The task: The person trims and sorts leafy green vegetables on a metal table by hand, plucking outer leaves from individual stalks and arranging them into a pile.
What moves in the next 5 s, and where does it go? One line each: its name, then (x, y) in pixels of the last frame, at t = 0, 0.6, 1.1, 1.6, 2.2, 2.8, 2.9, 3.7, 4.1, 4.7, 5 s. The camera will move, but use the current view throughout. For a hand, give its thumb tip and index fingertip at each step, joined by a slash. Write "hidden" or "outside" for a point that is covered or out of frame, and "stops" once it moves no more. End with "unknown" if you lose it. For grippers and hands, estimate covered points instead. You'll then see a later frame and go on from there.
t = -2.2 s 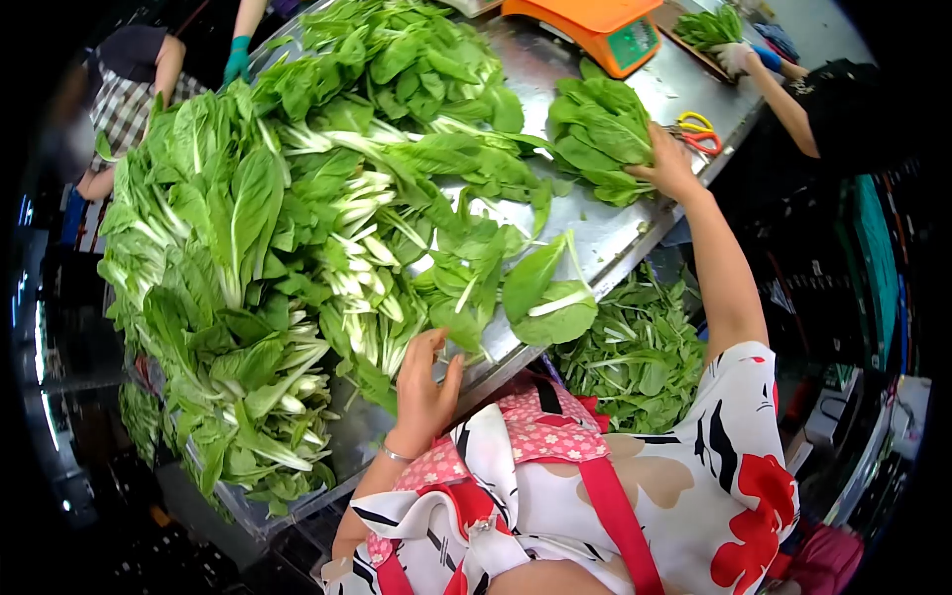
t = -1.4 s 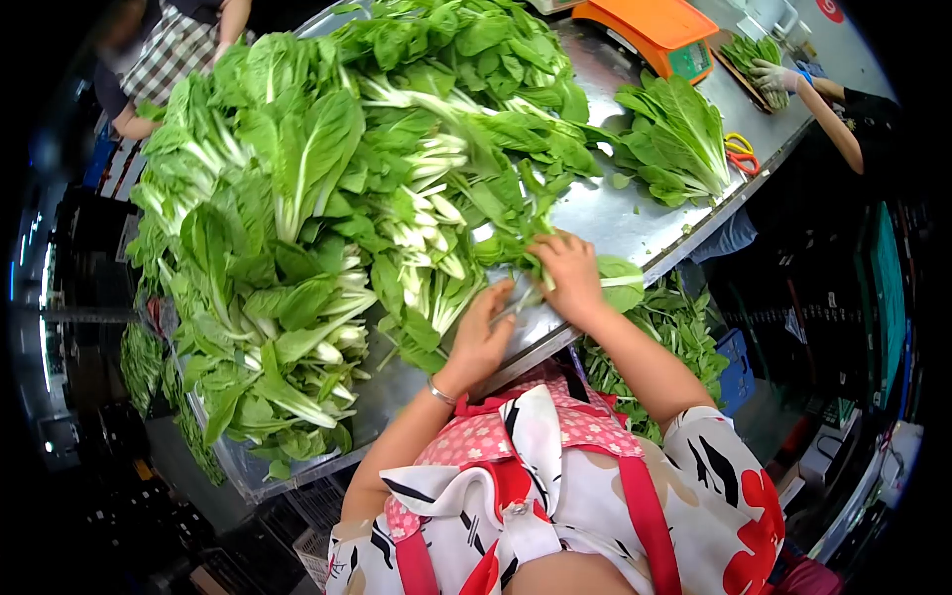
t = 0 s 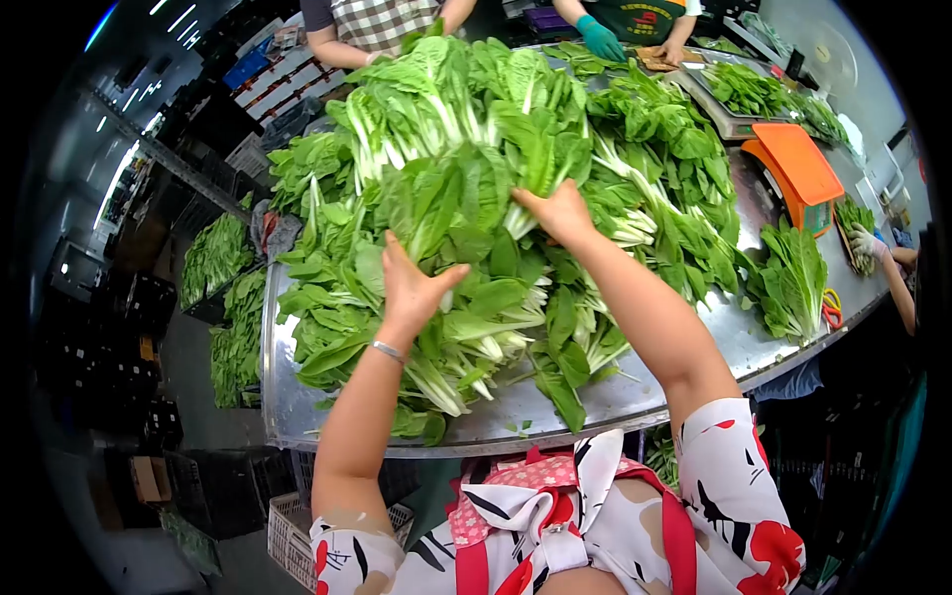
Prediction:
large bunch of bok choy: (473, 193) (542, 222) (675, 194) (677, 281) stops
bundle of bok choy stalks: hidden hidden hidden (721, 304) (761, 323) (668, 302) (668, 304) (658, 362) (706, 349) (597, 281) (574, 307)
long bok choy leaf: hidden hidden hidden hidden hidden (743, 399) (746, 405) (724, 485) (736, 466) hidden hidden
left hand: (460, 268)/(383, 232) (495, 285)/(456, 230) (679, 268)/(630, 199) (653, 331)/(627, 297) (662, 364)/(659, 344) (663, 361)/(674, 352) (658, 358)/(668, 349) (679, 425)/(683, 402) (696, 423)/(695, 393) (646, 351)/(645, 336) (631, 360)/(622, 354)
right hand: (525, 189)/(553, 193) (510, 269)/(516, 242) (694, 254)/(698, 223) (731, 323)/(739, 331) (714, 362)/(707, 370) (676, 386)/(666, 392) (673, 389)/(670, 385) (677, 426)/(680, 425) (676, 431)/(681, 428) (726, 417)/(717, 415) (662, 333)/(672, 332)

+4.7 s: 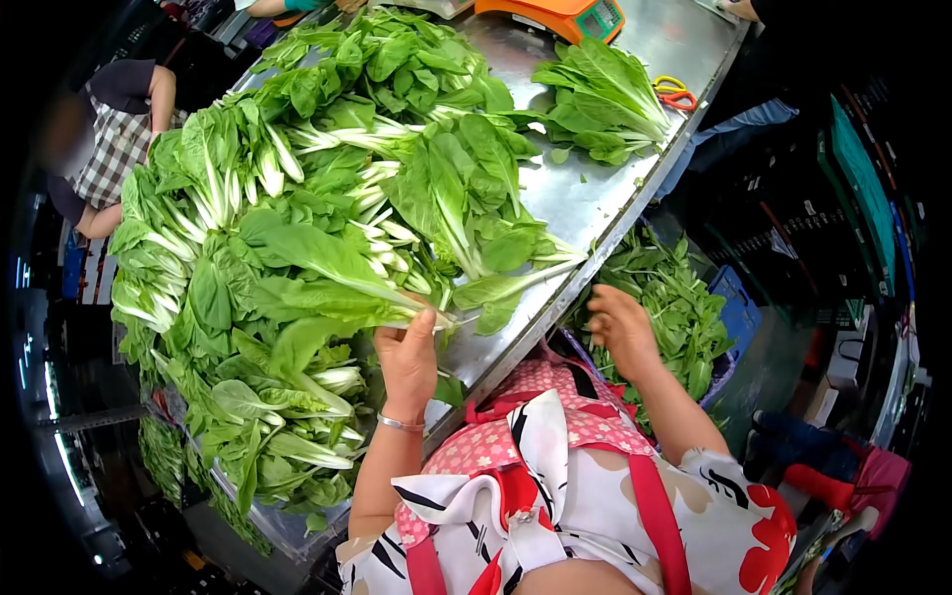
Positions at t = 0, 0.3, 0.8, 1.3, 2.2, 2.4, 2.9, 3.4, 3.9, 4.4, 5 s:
bundle of bok choy stalks: (335, 290) (335, 329) (365, 317) (319, 333) (320, 331) (335, 323) (383, 306) (340, 301) (362, 267) (320, 311) (314, 363)
small bok choy stalk: hidden hidden (464, 280) (600, 272) hidden hidden hidden hidden hidden hidden hidden
small bok choy stalk: hidden hidden hidden hidden (387, 310) (443, 291) (457, 278) (682, 342) (648, 473) hidden hidden
broad-leaved bok choy stalk: hidden hidden hidden hidden hidden hidden hidden hidden hidden (477, 224) (436, 203)
left hand: (433, 314)/(422, 299) (425, 333)/(412, 333) (457, 334)/(448, 317) (415, 332)/(409, 322) (383, 380)/(393, 354) (403, 350)/(412, 336) (463, 341)/(464, 337) (401, 319)/(411, 322) (415, 304)/(425, 315) (407, 317)/(417, 302) (390, 348)/(400, 333)
right hand: (605, 292)/(595, 293) (466, 263)/(481, 251) (468, 298)/(470, 293) (622, 313)/(616, 309) (429, 329)/(424, 323) (477, 297)/(439, 298) (491, 316)/(489, 283) (684, 362)/(689, 345) (645, 485)/(653, 479) (681, 400)/(695, 393) (468, 252)/(478, 245)

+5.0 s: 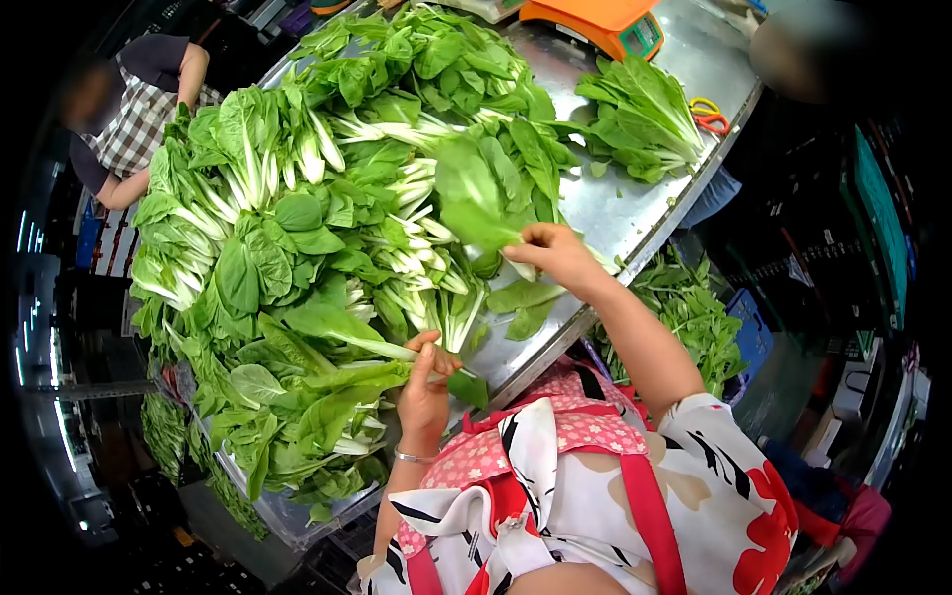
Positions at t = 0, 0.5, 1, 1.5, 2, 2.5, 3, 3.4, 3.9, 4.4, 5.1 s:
bundle of bok choy stalks: (345, 354) (415, 303) (406, 314) (447, 279) (453, 267) (441, 266) (420, 277) (445, 255) (333, 277) (334, 289) (393, 298)
broad-leaved bok choy stalk: (483, 205) (493, 205) (491, 233) (490, 233) (489, 227) (473, 235) (426, 255) (466, 223) (334, 250) hidden hidden
slender bok choy stalk: hidden hidden hidden hidden hidden hidden hidden (559, 253) (554, 256) (545, 220) (474, 258)
left hand: (425, 345)/(435, 331) (510, 295)/(508, 276) (498, 322)/(490, 294) (500, 318)/(498, 308) (502, 311)/(501, 302) (490, 311)/(479, 297) (487, 314)/(480, 295) (485, 301)/(491, 290) (404, 323)/(390, 295) (411, 318)/(405, 301) (485, 315)/(489, 290)
right hand: (509, 257)/(518, 250) (519, 303)/(513, 278) (507, 305)/(505, 296) (506, 306)/(510, 295) (511, 299)/(513, 291) (509, 284)/(526, 267) (471, 298)/(479, 285) (511, 371)/(511, 360) (581, 287)/(588, 272) (611, 230)/(611, 227) (527, 307)/(513, 304)

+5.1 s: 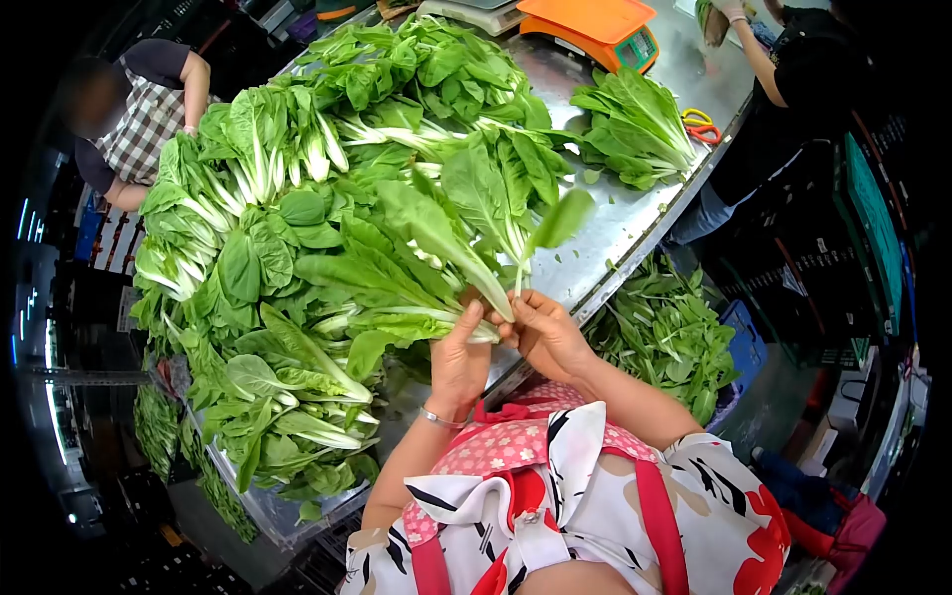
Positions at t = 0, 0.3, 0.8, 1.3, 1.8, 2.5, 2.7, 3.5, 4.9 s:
bundle of bok choy stalks: (390, 290) (397, 291) (396, 273) (399, 279) (412, 272) (423, 271) (411, 275) (375, 278) (478, 221)
slender bok choy stalk: (469, 253) (452, 262) (573, 282) (488, 260) (479, 258) (512, 243) (518, 247) (517, 270) (519, 236)
left hand: (478, 308)/(482, 286) (480, 312)/(469, 290) (484, 308)/(464, 284) (468, 316)/(453, 291) (479, 317)/(461, 290) (499, 308)/(490, 295) (490, 307)/(480, 295) (456, 316)/(454, 296) (487, 297)/(504, 297)
right hand: (519, 301)/(506, 299) (510, 312)/(507, 307) (523, 309)/(520, 304) (486, 318)/(490, 320) (497, 319)/(504, 318) (512, 306)/(515, 305) (512, 305)/(510, 303) (516, 305)/(511, 313) (508, 282)/(512, 273)

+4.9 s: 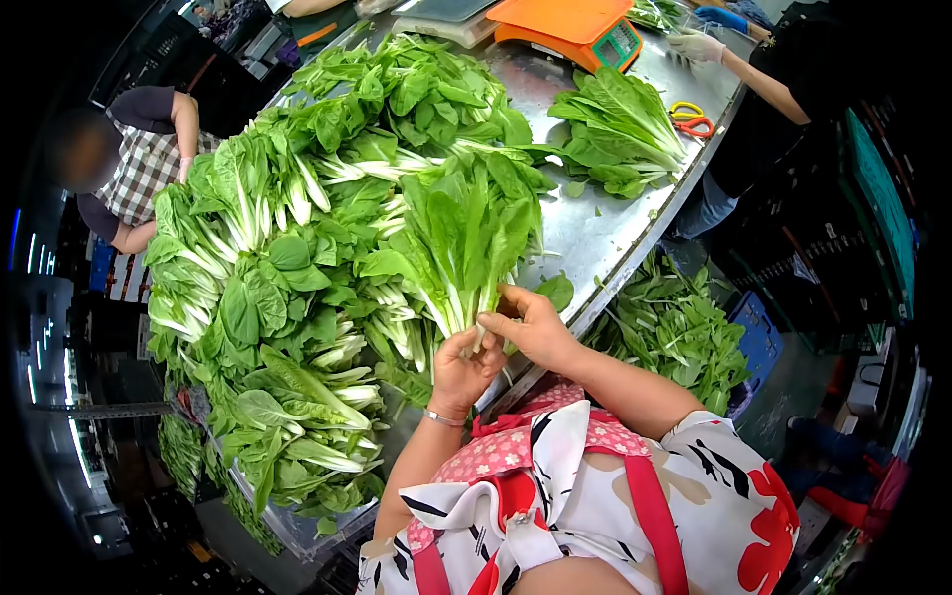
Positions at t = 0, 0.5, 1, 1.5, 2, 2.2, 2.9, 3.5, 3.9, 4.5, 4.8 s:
bundle of bok choy stalks: (454, 253) (450, 264) (451, 265) (457, 265) (514, 285) (506, 268) (611, 124) (621, 126) stops
slender bok choy stalk: (491, 268) (485, 275) (559, 294) hidden hidden hidden hidden hidden hidden hidden hidden
leafy bok choy stalk: hidden hidden hidden hidden hidden hidden (475, 217) (471, 223) (475, 218) (487, 231) (492, 227)
left hand: (466, 329)/(483, 328) (469, 331)/(485, 329) (497, 344)/(507, 342) (490, 348)/(489, 365) (509, 370)/(501, 356) (534, 369)/(509, 346) (499, 311)/(491, 300) (523, 354)/(539, 333) (517, 363)/(526, 345) (482, 306)/(484, 297) (477, 298)/(464, 293)
right hand: (483, 316)/(490, 304) (479, 319)/(487, 314) (535, 339)/(540, 334) (630, 506)/(642, 497) (496, 343)/(528, 305) (502, 312)/(533, 283) (647, 135)/(652, 99) (514, 277)/(525, 267) (497, 275)/(505, 274) (503, 300)/(503, 294) (503, 297)/(513, 294)

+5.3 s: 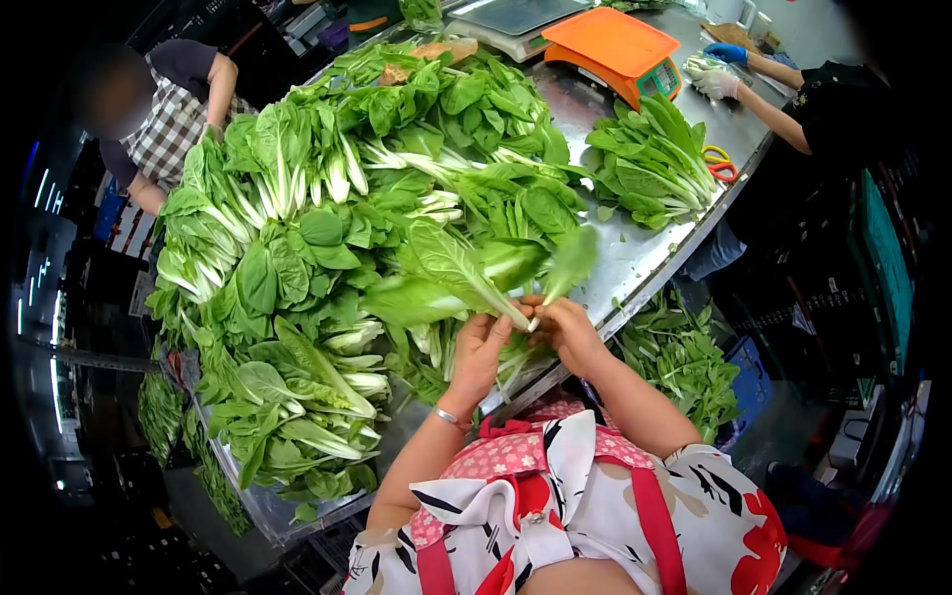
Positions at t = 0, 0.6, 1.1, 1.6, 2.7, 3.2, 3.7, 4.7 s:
leafy bok choy stalk: (483, 275) (523, 278) (564, 274) (619, 281) (715, 396) hidden hidden hidden
narrow bok choy leaf: hidden (486, 270) (535, 255) (478, 278) (434, 319) (401, 372) (417, 354) (404, 420)
thin bok choy stalk: hidden hidden hidden hidden (533, 246) (522, 243) (509, 278) (459, 347)
left hand: (507, 317)/(515, 306) (508, 336)/(511, 331) (527, 319)/(525, 302) (521, 339)/(532, 321) (492, 345)/(506, 347) (478, 353)/(479, 342) (497, 334)/(502, 323) (467, 371)/(478, 358)
right hand: (541, 306)/(530, 299) (524, 325)/(522, 319) (556, 314)/(551, 305) (586, 312)/(578, 303) (683, 401)/(684, 400) (539, 289)/(551, 286) (528, 329)/(528, 323) (488, 369)/(492, 359)

